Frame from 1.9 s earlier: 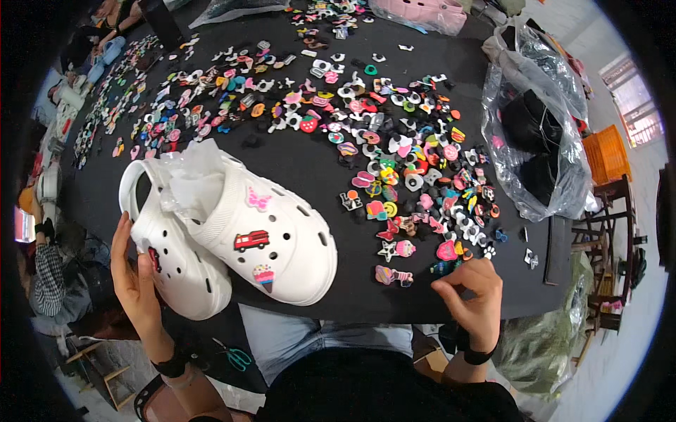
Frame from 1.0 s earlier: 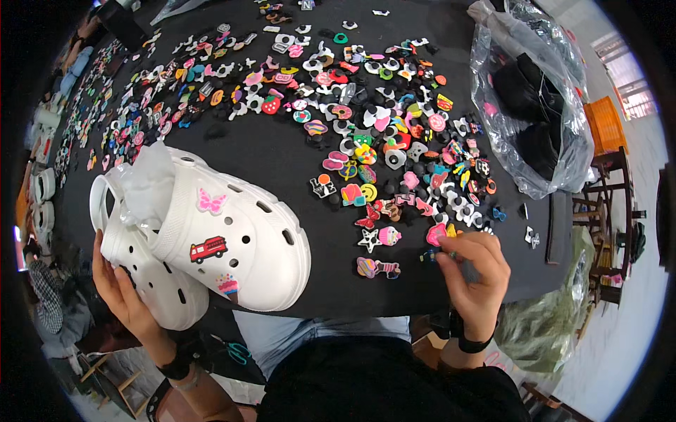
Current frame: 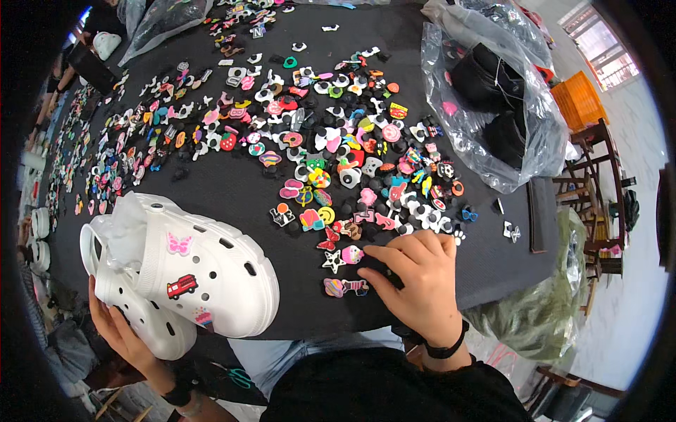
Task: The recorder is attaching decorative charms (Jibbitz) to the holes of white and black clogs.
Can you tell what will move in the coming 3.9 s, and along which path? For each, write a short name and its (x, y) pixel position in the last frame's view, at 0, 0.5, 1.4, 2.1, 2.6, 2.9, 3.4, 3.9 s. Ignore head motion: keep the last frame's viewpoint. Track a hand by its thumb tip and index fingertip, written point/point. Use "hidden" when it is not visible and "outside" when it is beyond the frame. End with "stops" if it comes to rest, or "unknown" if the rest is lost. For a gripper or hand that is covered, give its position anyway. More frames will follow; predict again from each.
pink and white cupcake charm: (353, 254) (355, 256) (347, 303) hidden hidden hidden hidden hidden
right hand: (369, 269)/(375, 252) (362, 269)/(369, 251) (352, 313)/(365, 307) (408, 191)/(399, 164) (428, 193)/(403, 177) (434, 196)/(411, 182) (452, 177)/(434, 152) (442, 193)/(423, 172)

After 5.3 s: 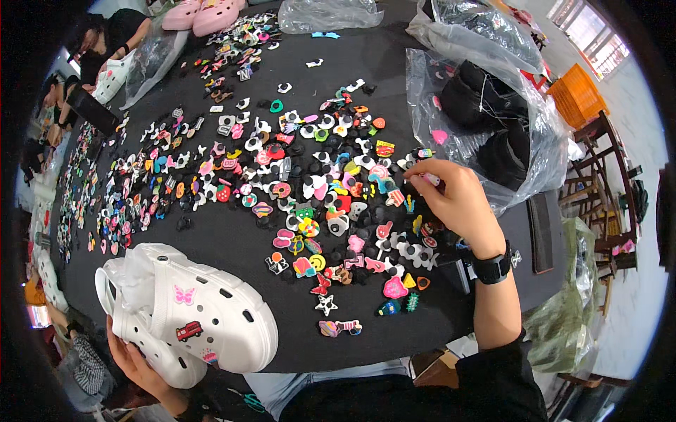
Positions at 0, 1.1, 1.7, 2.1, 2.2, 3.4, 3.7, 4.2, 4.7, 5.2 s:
pink and white cupcake charm: (431, 179) (381, 216) (385, 211) (389, 208) (386, 211) (367, 222) (366, 224) (381, 214) (383, 252) (383, 286)
pink and blue cake slice charm: (314, 246) (314, 246) (314, 246) (314, 246) (314, 246) (314, 246) (314, 245) (329, 234) (414, 309) (355, 305)
right hand: (415, 182)/(412, 176) (358, 230)/(363, 220) (365, 231)/(347, 221) (370, 212)/(357, 192) (370, 215)/(359, 197) (349, 229)/(338, 216) (342, 234)/(337, 218) (352, 228)/(354, 217) (434, 294)/(432, 281) (364, 303)/(371, 293)

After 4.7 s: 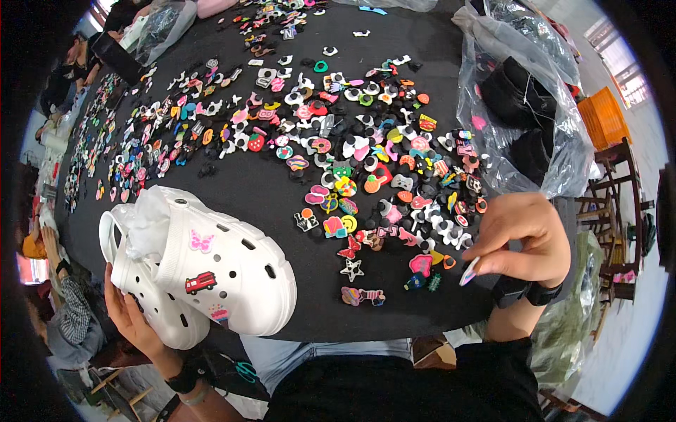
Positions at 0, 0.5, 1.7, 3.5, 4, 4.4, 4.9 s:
pink and white cupcake charm: (419, 223) (413, 259) hidden (449, 190) (443, 196) (447, 209) (419, 240)
pink and blue cake slice charm: (469, 272) (385, 272) stops
brown cupcake charm with cherry: hidden hidden hidden (423, 197) (411, 204) (424, 214) (393, 253)
right hand: (474, 267)/(473, 254) (391, 274)/(399, 265) (467, 182)/(456, 164) (430, 207)/(419, 189) (421, 217)/(414, 194) (432, 230)/(425, 206) (401, 266)/(390, 241)

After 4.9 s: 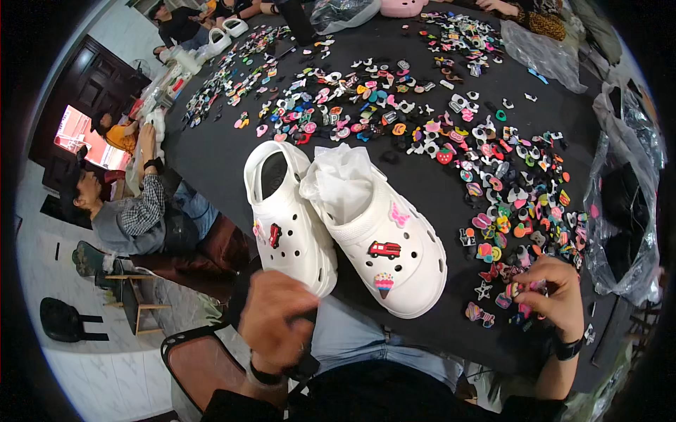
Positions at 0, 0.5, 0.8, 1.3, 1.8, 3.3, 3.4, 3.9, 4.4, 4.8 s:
pink and white cupcake charm: (537, 286) (521, 308) (499, 313) (601, 255) (564, 260) (507, 298) (505, 296) (474, 299) (467, 286) (460, 276)
brown cupcake charm with cherry: (514, 289) (477, 315) (473, 321) (442, 314) (439, 306) (441, 304) (441, 306) (386, 334) (279, 276) (279, 263)
left hand: (310, 317)/(307, 297) (445, 338)/(452, 322) (449, 332)/(463, 322) (429, 323)/(433, 322) (429, 313)/(429, 318) (431, 312)/(432, 316) (430, 313)/(431, 317) (376, 345)/(376, 349) (273, 290)/(270, 289) (278, 276)/(271, 274)
right hand: (515, 302)/(517, 279) (484, 324)/(480, 305) (479, 331)/(475, 309) (596, 277)/(595, 227) (563, 275)/(569, 235) (507, 310)/(501, 293) (507, 306)/(503, 290) (484, 302)/(477, 290) (465, 279)/(461, 270) (473, 285)/(470, 271)

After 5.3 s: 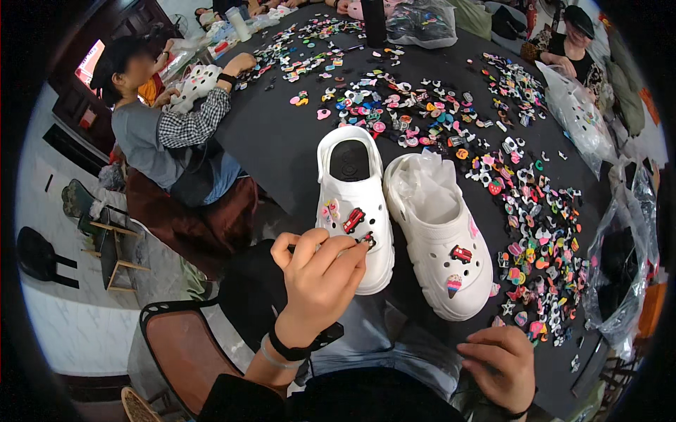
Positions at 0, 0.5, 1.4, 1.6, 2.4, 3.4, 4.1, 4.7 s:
white clog with fire truck charm: (355, 213) (355, 213) (357, 213) (355, 211) (353, 214) (427, 342) (436, 346) (428, 349)
brown cupcake charm with cherry: (368, 241) (366, 239) (366, 242) (364, 243) (360, 240) (448, 373) (458, 382) hidden
left hand: (358, 256)/(361, 250) (356, 250)/(356, 243) (352, 283)/(364, 249) (355, 294)/(363, 251) (333, 217)/(339, 173) (411, 390)/(427, 374) (417, 399)/(432, 384) (386, 398)/(417, 381)
right hand: (466, 365)/(466, 348) (383, 343)/(376, 317) (380, 301)/(379, 255) (378, 302)/(380, 253) (365, 293)/(368, 245) (440, 387)/(455, 370) (454, 389)/(467, 388) (451, 395)/(468, 376)

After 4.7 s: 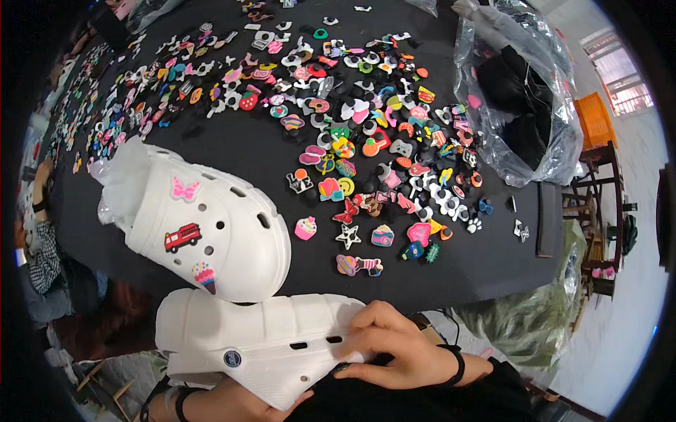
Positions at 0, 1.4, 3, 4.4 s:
white clog with fire truck charm: (275, 343) (257, 341) (108, 303) (44, 185)
white clog with butterfly charm and paper stuffing: (203, 227) (203, 227) (203, 227) (78, 193)
brown cupcake charm with cherry: hidden (305, 352) (160, 285) hidden
left hand: (295, 395)/(307, 367) (274, 388)/(282, 342) (119, 253)/(110, 225) (39, 193)/(53, 173)
right hand: (342, 377)/(344, 351) (323, 355)/(308, 336) (322, 332)/(311, 305) (310, 335)/(297, 311)

